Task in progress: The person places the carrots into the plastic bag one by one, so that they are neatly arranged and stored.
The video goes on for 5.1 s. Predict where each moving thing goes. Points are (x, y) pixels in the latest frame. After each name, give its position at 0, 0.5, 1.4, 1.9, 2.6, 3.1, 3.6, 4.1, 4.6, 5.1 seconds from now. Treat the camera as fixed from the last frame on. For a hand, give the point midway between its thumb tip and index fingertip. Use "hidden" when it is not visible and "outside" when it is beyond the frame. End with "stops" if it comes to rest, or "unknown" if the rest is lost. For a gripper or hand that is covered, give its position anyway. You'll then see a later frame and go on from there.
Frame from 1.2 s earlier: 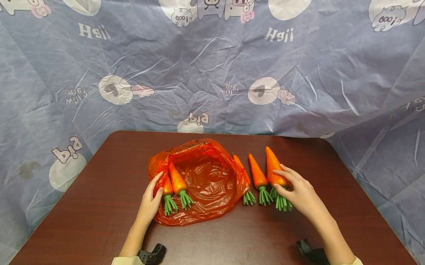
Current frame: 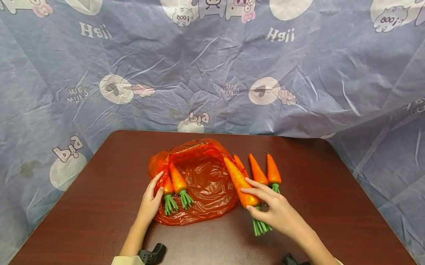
orange toy carrot: (244, 188) (232, 194) (210, 190) (199, 187) (189, 178) stops
right hand: (249, 200) (238, 204) (215, 199) (204, 194) (193, 185) (190, 182) stops

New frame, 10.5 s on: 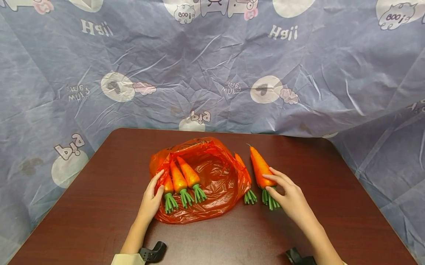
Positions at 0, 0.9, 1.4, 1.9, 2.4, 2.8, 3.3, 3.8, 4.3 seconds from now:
orange toy carrot: (264, 172) (241, 181) (225, 184) (214, 178) (205, 171) stops
right hand: (270, 182) (249, 195) (232, 196) (221, 189) (209, 180) (205, 179) (205, 180) (205, 179) (209, 174)

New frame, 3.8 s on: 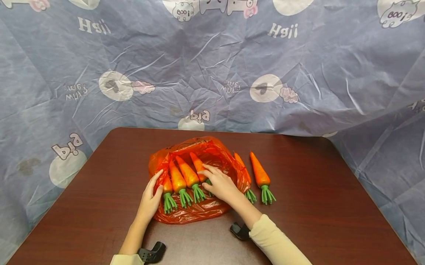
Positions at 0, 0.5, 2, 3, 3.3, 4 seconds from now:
right hand: (204, 179) (208, 174) (266, 172) (261, 178) stops

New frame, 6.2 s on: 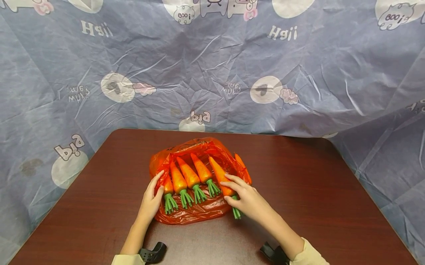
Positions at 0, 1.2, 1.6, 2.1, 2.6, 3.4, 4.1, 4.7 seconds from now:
orange toy carrot: (223, 181) (214, 164) (214, 165) (213, 164) (216, 169) stops
orange toy carrot: (243, 169) (243, 169) (243, 169) (243, 169) (243, 169) (243, 169) (243, 170) (249, 175)
right hand: (227, 191) (216, 175) (216, 175) (215, 176) (226, 177) (252, 172) (244, 178) (250, 181)

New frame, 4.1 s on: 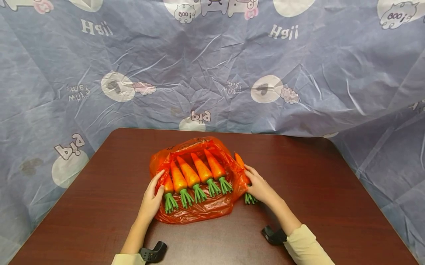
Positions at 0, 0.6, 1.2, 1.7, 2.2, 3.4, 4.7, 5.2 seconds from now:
orange toy carrot: (243, 170) (250, 175) (260, 176) (257, 176) (243, 184) (214, 172) (214, 164) (215, 167)
right hand: (244, 178) (251, 180) (261, 181) (258, 184) (244, 194) (214, 178) (213, 173) (218, 176)

